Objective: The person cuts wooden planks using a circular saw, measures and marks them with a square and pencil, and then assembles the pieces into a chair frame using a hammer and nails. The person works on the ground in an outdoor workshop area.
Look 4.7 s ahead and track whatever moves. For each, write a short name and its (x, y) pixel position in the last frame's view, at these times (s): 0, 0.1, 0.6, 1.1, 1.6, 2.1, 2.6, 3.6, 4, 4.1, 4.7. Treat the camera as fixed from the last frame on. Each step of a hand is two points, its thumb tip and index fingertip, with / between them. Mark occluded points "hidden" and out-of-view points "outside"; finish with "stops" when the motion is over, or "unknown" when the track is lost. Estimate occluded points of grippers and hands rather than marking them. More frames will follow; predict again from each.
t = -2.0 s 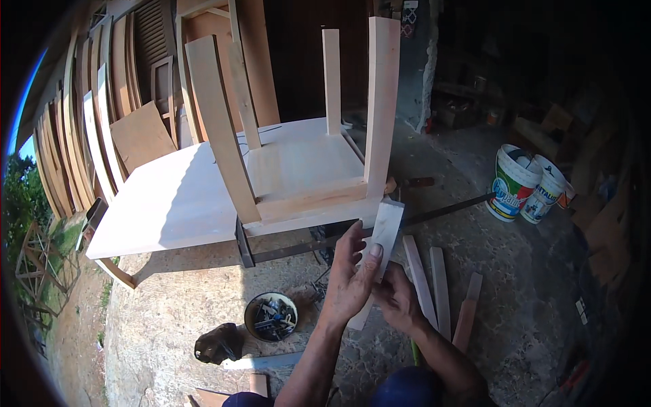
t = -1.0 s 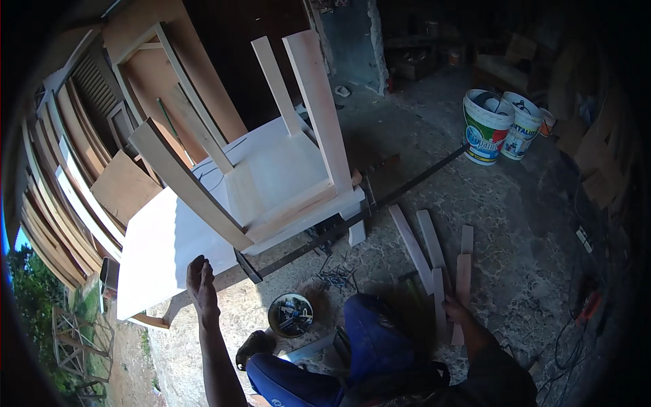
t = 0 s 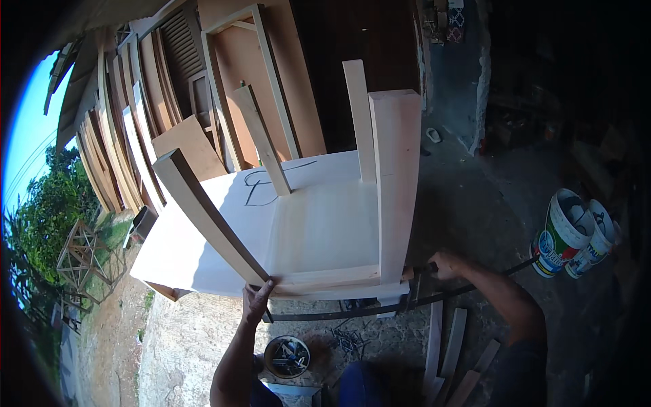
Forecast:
long metal bar clamp: (405, 305) (406, 304) (401, 303) (401, 304) (402, 306) (401, 308) (401, 306) (442, 335) stops
left hand: (276, 279)/(276, 279) (276, 281)/(276, 279) (280, 277)/(278, 272) (280, 277)/(279, 272) (277, 277)/(278, 274) (276, 276)/(272, 271) (273, 283)/(263, 286) (331, 323)/(334, 319) (334, 330)/(340, 324) (335, 332)/(343, 325) (337, 343)/(341, 334)
right hand: (438, 277)/(434, 268) (436, 273)/(432, 261) (437, 271)/(427, 260) (438, 273)/(427, 261) (446, 273)/(441, 260) (426, 286)/(424, 266) (409, 297)/(418, 279) (447, 337)/(455, 322) (451, 346)/(454, 332) (452, 350)/(455, 336) (434, 374)/(439, 361)

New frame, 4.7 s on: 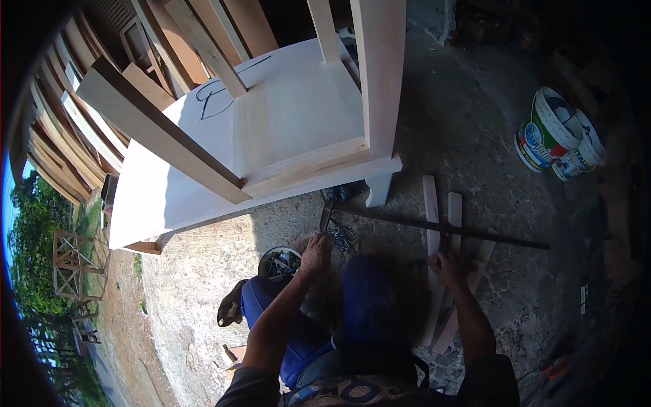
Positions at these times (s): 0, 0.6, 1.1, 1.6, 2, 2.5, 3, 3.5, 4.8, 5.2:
pale curved wooden rail: (433, 315) (441, 301) (453, 311) (335, 364) (275, 311) (258, 99) (220, 53) (214, 51) (206, 51) (259, 181)
left hand: (327, 250)/(329, 239) (300, 268)/(299, 259) (315, 261)/(316, 248) (365, 296)/(365, 265) (338, 268)/(325, 239) (176, 189)/(152, 168) (149, 121)/(138, 100) (145, 116)/(141, 95) (133, 118)/(140, 93) (150, 177)/(158, 165)
right hand: (433, 268)/(436, 253) (426, 305)/(442, 299) (463, 235)/(443, 206) (428, 211)/(392, 197) (373, 207)/(363, 172) (365, 80)/(356, 69) (282, 26)/(287, 33) (255, 28)/(262, 37) (251, 27)/(256, 37) (325, 140)/(324, 130)

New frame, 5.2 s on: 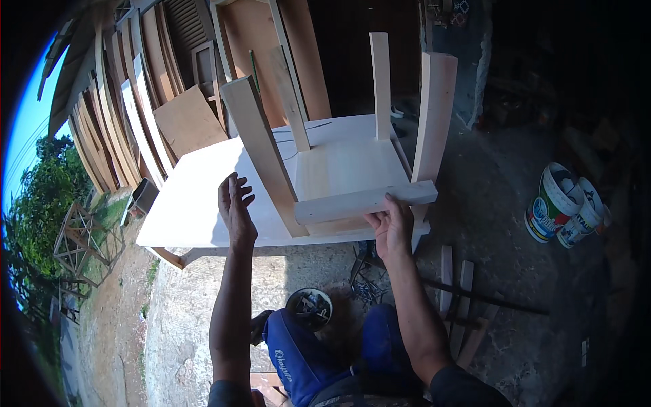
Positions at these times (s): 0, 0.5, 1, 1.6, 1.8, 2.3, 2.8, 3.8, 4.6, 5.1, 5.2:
pale curved wooden rail: (366, 201) (361, 222) (358, 224) (357, 222) (361, 219) (359, 221) (360, 221) (353, 117) (359, 103) (368, 102) (373, 104)
left hand: (235, 181)/(240, 175) (316, 227)/(331, 236) (308, 224)/(318, 229) (312, 221)/(327, 231) (313, 220)/(326, 229) (304, 220)/(313, 226) (305, 219)/(310, 224) (281, 147)/(234, 105) (335, 114)/(352, 93) stops
right hand: (390, 193)/(387, 187) (378, 216)/(377, 214) (369, 220)/(373, 223) (373, 218)/(378, 221) (373, 217)/(379, 221) (362, 217)/(369, 219) (362, 216)/(369, 218) (405, 110)/(394, 111) (447, 65)/(454, 71) (433, 100)/(406, 70) (429, 101)/(404, 70)

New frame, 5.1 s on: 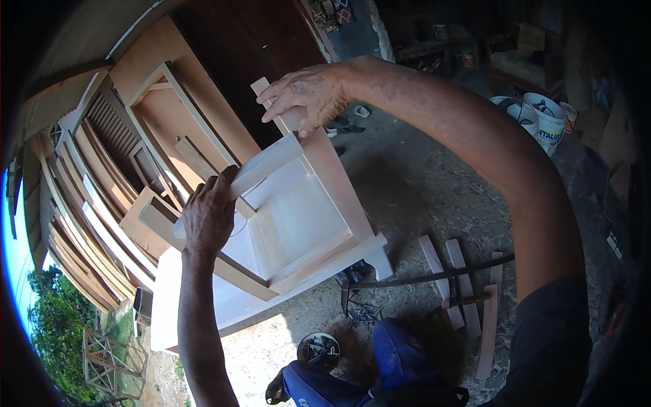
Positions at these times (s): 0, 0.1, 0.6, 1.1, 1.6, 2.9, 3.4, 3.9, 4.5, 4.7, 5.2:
green-handled hammer: hidden hidden hidden hidden hidden hidden hidden hidden (449, 321) (434, 312) (267, 225)
left hand: (233, 195)/(234, 170) (233, 196)/(233, 170) (230, 195)/(232, 170) (231, 195)/(232, 171) (229, 198)/(230, 172) (183, 234)/(181, 220) (182, 231)/(179, 219) (149, 225)/(154, 219) (179, 219)/(178, 207) (178, 225)/(176, 215) (181, 215)/(179, 214)
right hand: (305, 136)/(269, 122) (302, 139)/(268, 123) (300, 151)/(273, 125) (302, 154)/(284, 121) (299, 154)/(284, 121) (320, 139)/(323, 121) (306, 142)/(313, 123) (394, 248)/(388, 205) (450, 330)/(451, 326) (440, 328)/(444, 323) (275, 240)/(274, 230)

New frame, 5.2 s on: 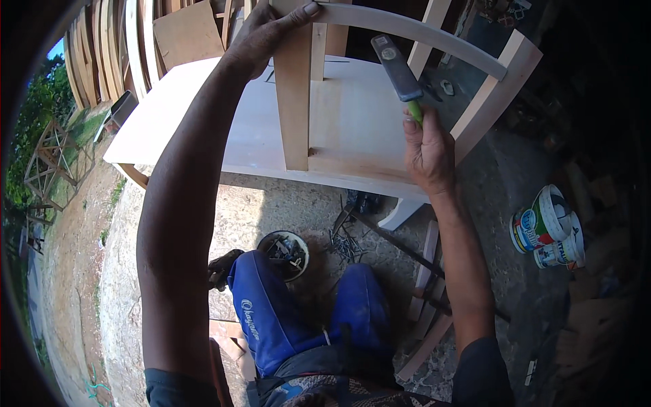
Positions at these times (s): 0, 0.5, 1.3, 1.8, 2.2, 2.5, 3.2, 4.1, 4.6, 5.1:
pale curved wooden rail: (417, 31) (417, 31) (417, 31) (417, 31) (417, 31) (417, 31) (417, 31) (389, 34) (388, 35) (383, 35)
green-handled hammer: (409, 97) (376, 62) (420, 77) (497, 114) (489, 127) (493, 140) (374, 257) (400, 222) (463, 133) (467, 124)
left hand: (320, 2)/(296, 6) (310, 13)/outside (284, 9)/(280, 6) (290, 15)/(285, 14) (296, 19)/(284, 15) (294, 22)/(287, 15) outside (485, 73)/(478, 63) stops
right hand: (403, 117)/(410, 108) (378, 82)/(391, 83) (426, 105)/(437, 110) (486, 124)/(488, 128) (480, 132)/(482, 134) (482, 153)/(475, 151) (369, 265)/(360, 275) (392, 233)/(388, 232) (457, 140)/(459, 142) (461, 133)/(463, 139)

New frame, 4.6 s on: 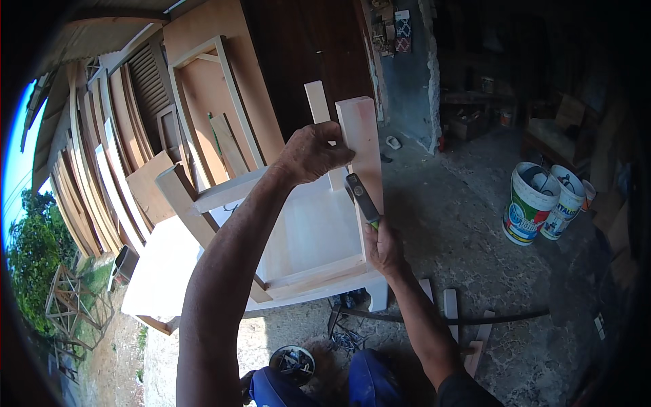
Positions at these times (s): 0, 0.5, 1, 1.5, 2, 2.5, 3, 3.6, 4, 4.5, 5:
green-handled hammer: (369, 214) (368, 205) (366, 302) (360, 323) (298, 251) (258, 224) (258, 239) (339, 356) (337, 362) stops
left hand: (350, 156)/(343, 150) (349, 156)/(346, 146) (350, 154)/(348, 145) (177, 210)/(161, 196) (206, 205)/(196, 200) (207, 204)/(194, 203) (205, 207)/(196, 198) (197, 200)/(204, 200) (199, 210)/(199, 200) (201, 220)/(198, 205) (190, 217)/(191, 203)
right hand: (366, 224)/(371, 223) (365, 218)/(371, 219) (362, 317)/(362, 316) (361, 337)/(359, 342) (301, 264)/(308, 261) (269, 236)/(280, 233) (273, 254)/(284, 250) (348, 366)/(359, 366) (347, 369)/(357, 369) stops

